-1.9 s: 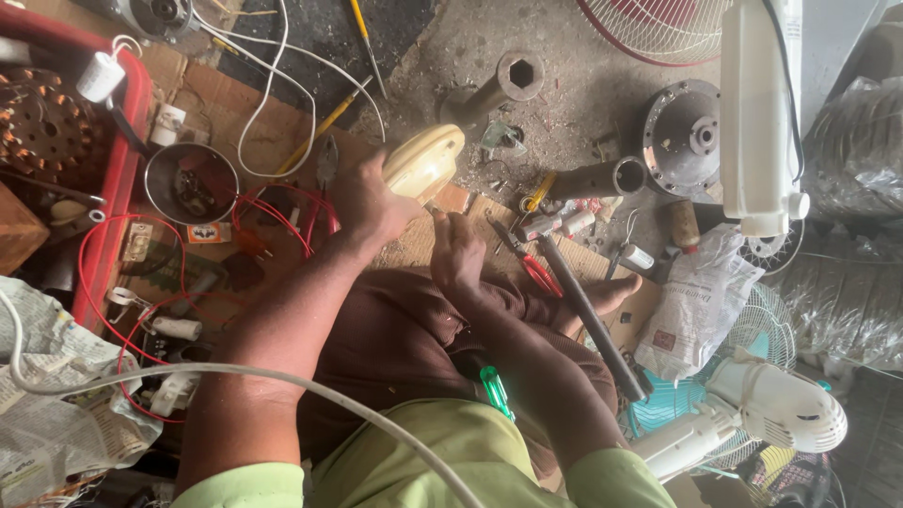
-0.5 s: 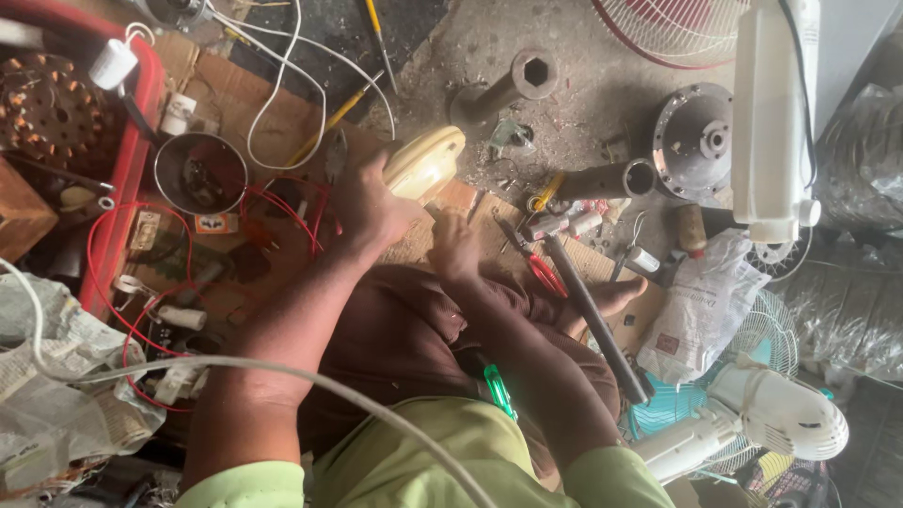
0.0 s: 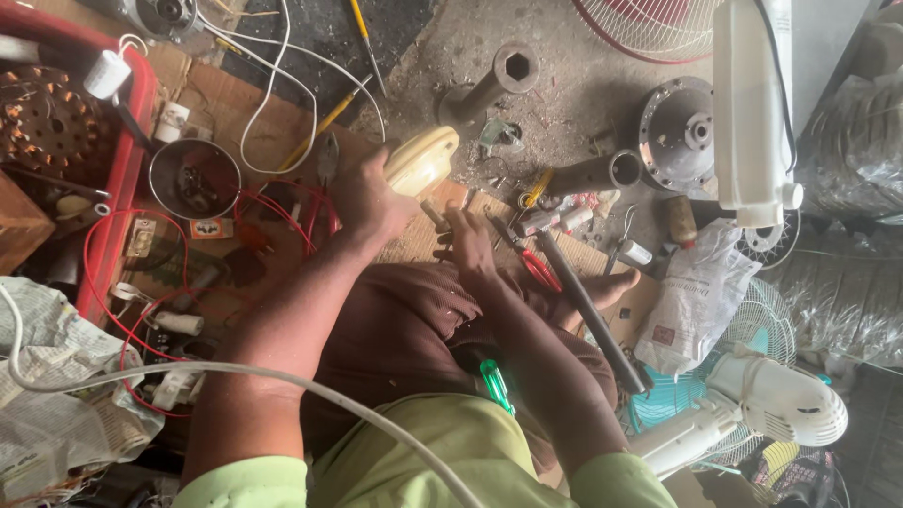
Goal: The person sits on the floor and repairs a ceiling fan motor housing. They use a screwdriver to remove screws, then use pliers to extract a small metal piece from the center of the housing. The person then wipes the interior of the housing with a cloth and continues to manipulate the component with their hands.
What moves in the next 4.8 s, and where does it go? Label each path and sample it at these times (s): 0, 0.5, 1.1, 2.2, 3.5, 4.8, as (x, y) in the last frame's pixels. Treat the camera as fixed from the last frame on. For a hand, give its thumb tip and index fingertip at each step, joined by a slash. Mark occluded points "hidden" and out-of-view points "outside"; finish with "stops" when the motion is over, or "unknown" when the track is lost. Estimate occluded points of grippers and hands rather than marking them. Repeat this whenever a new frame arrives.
cream ceiling fan motor housing: (419, 162) (419, 164) (422, 162) (420, 159) (419, 160) (403, 146)
left hand: (409, 193)/(401, 152) (409, 196)/(393, 157) (408, 192)/(399, 147) (415, 193)/(396, 157) (418, 194)/(392, 143) (406, 193)/(378, 156)
right hand: (455, 199)/(441, 210) (438, 199)/(423, 215) (433, 215)/(443, 217) (461, 203)/(443, 219) (442, 212)/(435, 227) (447, 177)/(427, 195)

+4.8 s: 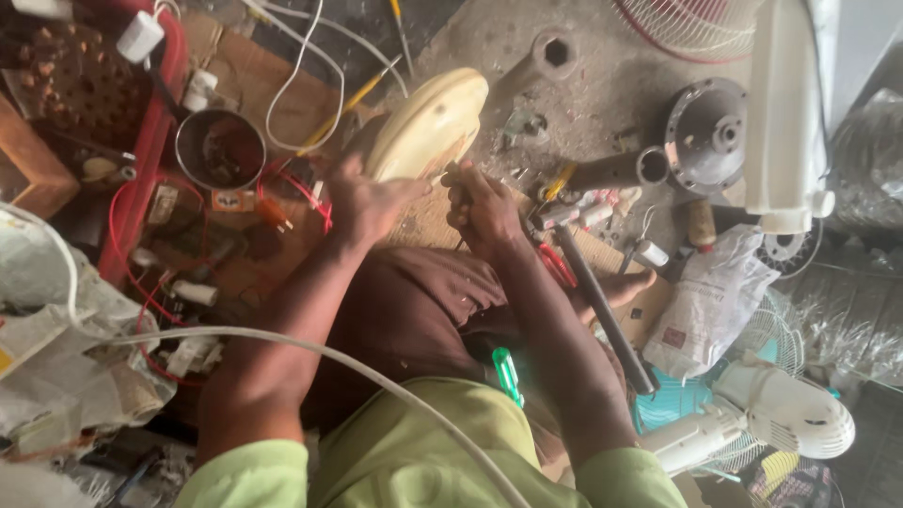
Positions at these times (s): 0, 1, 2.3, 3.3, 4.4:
cream ceiling fan motor housing: (427, 130) (418, 157) (434, 151) (444, 123) (442, 124)
left hand: (428, 178)/(402, 139) (411, 189)/(391, 128) (430, 172)/(418, 121) (425, 136)/(419, 94) (421, 129)/(416, 96)
right hand: (469, 164)/(448, 181) (446, 205)/(443, 207) (454, 196)/(458, 206) (464, 175)/(464, 185) (479, 168)/(466, 178)

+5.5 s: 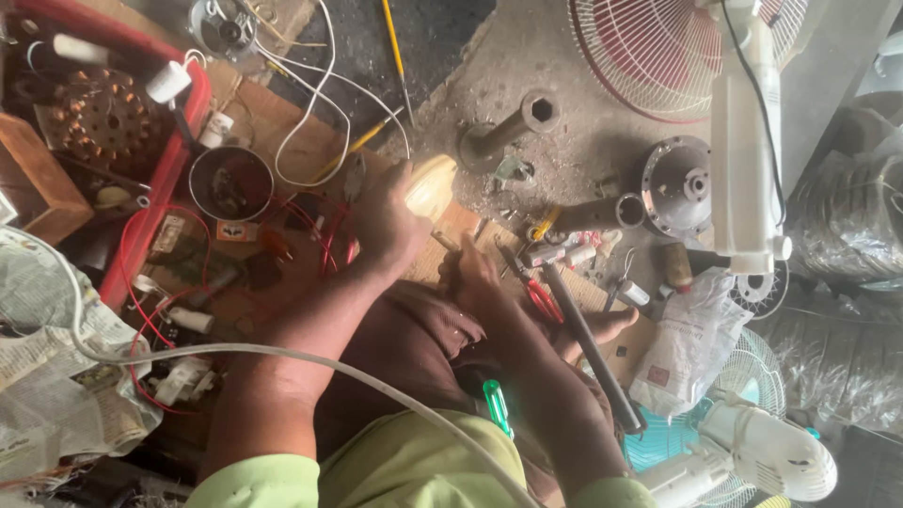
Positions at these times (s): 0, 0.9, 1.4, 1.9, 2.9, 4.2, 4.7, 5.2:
cream ceiling fan motor housing: (429, 189) (453, 187) (450, 200) (444, 199) (443, 193) (441, 194) (396, 204) (379, 193)
left hand: (417, 206)/(410, 162) (442, 214)/(431, 164) (435, 220)/(434, 181) (433, 217)/(425, 175) (425, 218)/(421, 169) (422, 218)/(419, 176) (392, 232)/(375, 199) (369, 224)/(357, 177)
right hand: (467, 219)/(442, 245) (464, 229)/(458, 241) (451, 244)/(447, 247) (442, 240)/(448, 249) (441, 264)/(461, 243) (438, 251)/(453, 237) (423, 228)/(401, 244) (419, 220)/(384, 242)

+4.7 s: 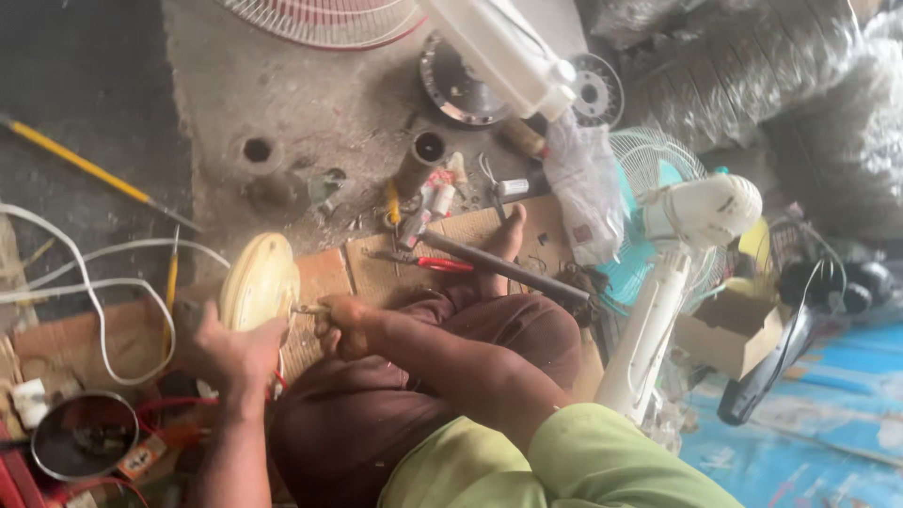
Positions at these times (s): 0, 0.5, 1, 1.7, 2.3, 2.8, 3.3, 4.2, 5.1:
cream ceiling fan motor housing: (261, 289) (236, 296) (268, 276) (272, 258) (270, 264) (269, 260) (272, 256) (276, 231) (284, 245)
left hand: (279, 314)/(238, 303) (257, 325)/(206, 300) (286, 305)/(245, 290) (286, 287)/(247, 271) (293, 290)/(244, 276) (282, 287)/(233, 265) (286, 284)/(246, 265) (285, 267)/(244, 242) (281, 278)/(243, 252)
right hand: (305, 284)/(298, 314) (293, 283)/(280, 327) (319, 284)/(330, 304) (319, 262)/(328, 281) (327, 268)/(334, 273) (339, 278)/(344, 271) (339, 271)/(341, 261) (336, 251)/(336, 245) (343, 251)/(345, 270)

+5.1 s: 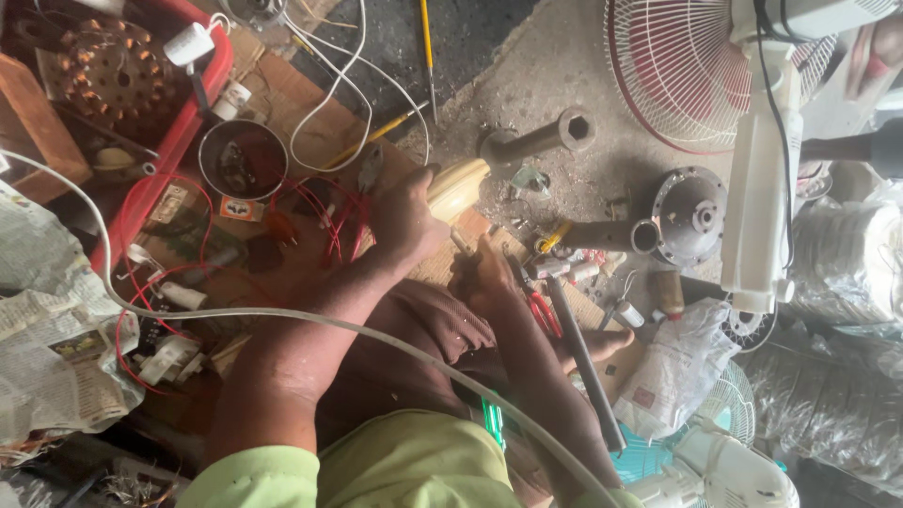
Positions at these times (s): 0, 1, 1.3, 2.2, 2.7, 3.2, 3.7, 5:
cream ceiling fan motor housing: (454, 192) (453, 193) (470, 186) (458, 193) (450, 184) (466, 267) (437, 290) (425, 188)
left hand: (435, 211)/(437, 171) (436, 215)/(436, 168) (460, 218)/(450, 155) (444, 207)/(442, 165) (440, 207)/(433, 161) (454, 295)/(454, 258) (397, 334)/(385, 289) (458, 180)/(451, 189)
right hand: (473, 235)/(461, 248) (468, 230)/(450, 245) (495, 236)/(470, 265) (464, 232)/(460, 246) (492, 235)/(462, 251) (498, 250)/(487, 261) (511, 263)/(497, 271) (549, 337)/(541, 337)

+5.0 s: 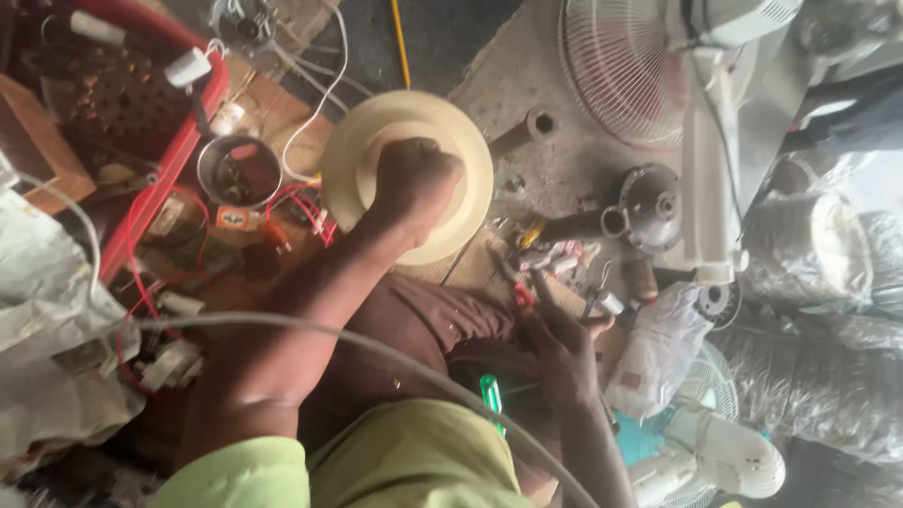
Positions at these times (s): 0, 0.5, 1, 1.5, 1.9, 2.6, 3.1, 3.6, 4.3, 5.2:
cream ceiling fan motor housing: (408, 178) (401, 200) (399, 210) (406, 217) (412, 217) (383, 212) (383, 223) (364, 222) (357, 226) (443, 238)
red-handled pliers: (516, 286) (516, 286) (511, 281) (554, 274) (630, 273) (523, 285) (679, 252) (499, 295) (516, 282) (526, 324)
left hand: (438, 169)/(432, 177) (435, 191)/(431, 202) (434, 202)/(424, 211) (440, 207)/(429, 213) (446, 207)/(436, 214) (421, 205)/(418, 210) (414, 209)/(403, 217) (398, 208)/(390, 213) (394, 208)/(392, 218) (429, 206)/(418, 204)
right hand: (535, 314)/(528, 317) (531, 305)/(540, 298) (510, 286)/(521, 283) (540, 314)/(533, 267) (518, 307)/(543, 246) (492, 320)/(512, 269) (570, 275)/(588, 239) (477, 331)/(487, 283) (488, 295)/(490, 273) (459, 266)/(462, 242)

